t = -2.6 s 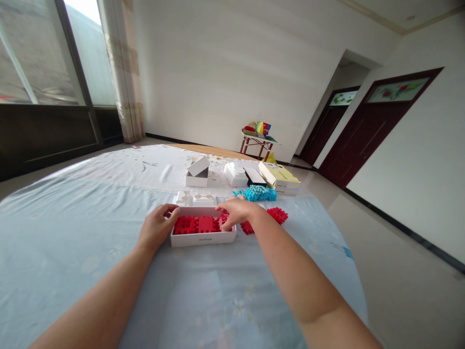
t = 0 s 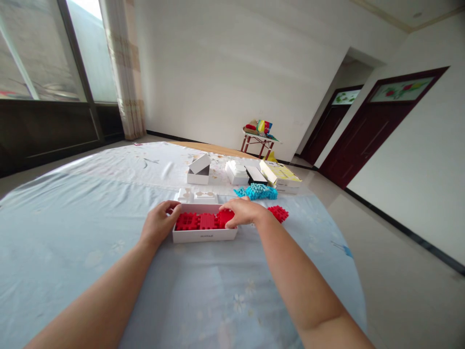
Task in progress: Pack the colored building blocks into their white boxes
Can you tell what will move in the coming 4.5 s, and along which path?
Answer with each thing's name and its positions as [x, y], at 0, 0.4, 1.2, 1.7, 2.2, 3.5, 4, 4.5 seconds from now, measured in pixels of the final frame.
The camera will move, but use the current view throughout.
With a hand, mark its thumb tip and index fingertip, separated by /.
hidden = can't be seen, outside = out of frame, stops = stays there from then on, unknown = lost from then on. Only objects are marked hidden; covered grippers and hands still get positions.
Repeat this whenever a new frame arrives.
stack of red blocks: [278, 213] [278, 213] [277, 213] [275, 212] [272, 203] [216, 224] [218, 221] [205, 201]
right hand: [230, 229]/[220, 213] [225, 220]/[220, 216] [273, 214]/[281, 200] [273, 216]/[276, 203] [268, 210]/[270, 192] [213, 242]/[208, 211] [219, 226]/[215, 213] [207, 206]/[203, 200]

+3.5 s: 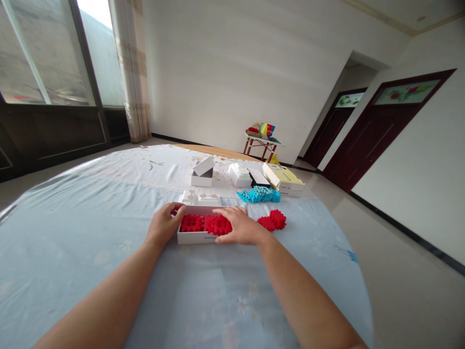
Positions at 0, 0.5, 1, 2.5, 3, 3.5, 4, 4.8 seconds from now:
stack of red blocks: [220, 226] [222, 223] [209, 203] [193, 209] stops
stack of red blocks: [266, 223] [266, 223] [266, 223] [266, 223] [264, 224] [252, 236] [252, 233] [252, 211]
right hand: [217, 244]/[212, 213] [222, 228]/[219, 215] [211, 207]/[208, 201] [264, 220]/[256, 205] [270, 232]/[259, 218] [254, 251]/[245, 230] [251, 237]/[246, 227] [255, 214]/[250, 206]

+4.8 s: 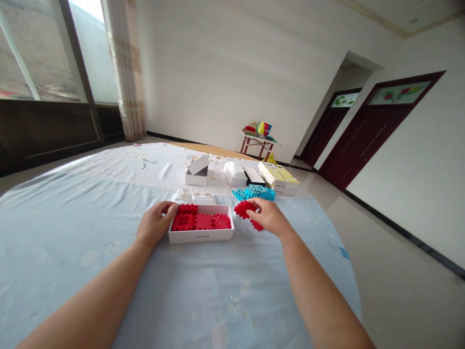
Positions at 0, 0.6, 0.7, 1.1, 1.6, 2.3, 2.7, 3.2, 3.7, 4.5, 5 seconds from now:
stack of red blocks: [245, 209] [204, 207] stops
stack of red blocks: [271, 216] [271, 216] [271, 216] [271, 216] [271, 216] [261, 216] [254, 216] [245, 228] [248, 225] [243, 238] [243, 233]
right hand: [248, 213]/[243, 205] [209, 211]/[204, 205] [208, 214]/[205, 203] [213, 215]/[211, 211] [226, 206]/[223, 200] unknown

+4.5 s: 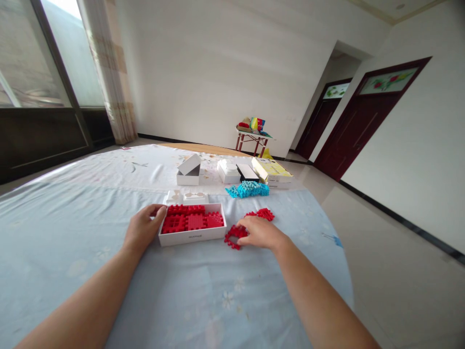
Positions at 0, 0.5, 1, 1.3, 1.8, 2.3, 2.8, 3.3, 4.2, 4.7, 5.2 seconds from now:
stack of red blocks: [236, 236] [236, 231] [241, 222] [235, 208] [236, 221] [239, 226] [237, 229] [241, 225] [241, 226] stops
right hand: [239, 242]/[238, 232] [235, 245]/[235, 229] [245, 224]/[239, 219] [238, 206]/[232, 196] [243, 217]/[235, 215] [244, 224]/[240, 223] [238, 229]/[234, 215] [242, 226]/[236, 214] [243, 230]/[238, 215] [244, 229]/[237, 222] [242, 233]/[236, 227]

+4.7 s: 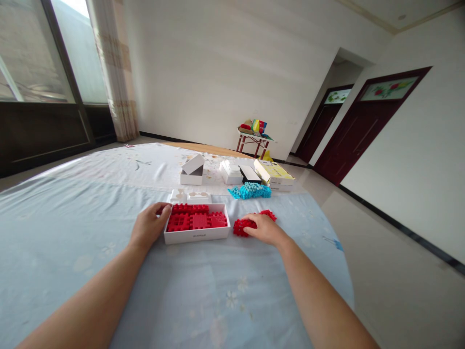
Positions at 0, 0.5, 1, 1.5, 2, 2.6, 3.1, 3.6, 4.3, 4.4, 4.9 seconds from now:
stack of red blocks: [244, 227] [241, 229] [224, 202] [218, 207] stops
right hand: [247, 230]/[240, 222] [245, 233]/[239, 227] [227, 206]/[222, 200] [224, 209]/[216, 205] stops

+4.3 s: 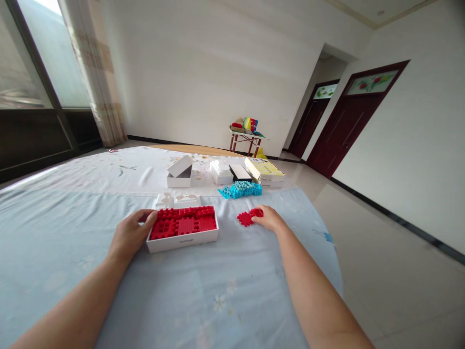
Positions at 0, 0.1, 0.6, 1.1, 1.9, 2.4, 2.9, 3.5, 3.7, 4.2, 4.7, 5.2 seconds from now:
red window block: [255, 214] [255, 214] [256, 211] [231, 228] [229, 214] [208, 219] [208, 223] hidden hidden hidden hidden hidden
red toothed block: hidden hidden hidden hidden [228, 233] [228, 233] [230, 231] [208, 216] [191, 220] [186, 225] stops
red frame block: hidden hidden hidden hidden hidden hidden hidden [229, 233] [229, 233] [229, 233] [234, 219] [207, 219]

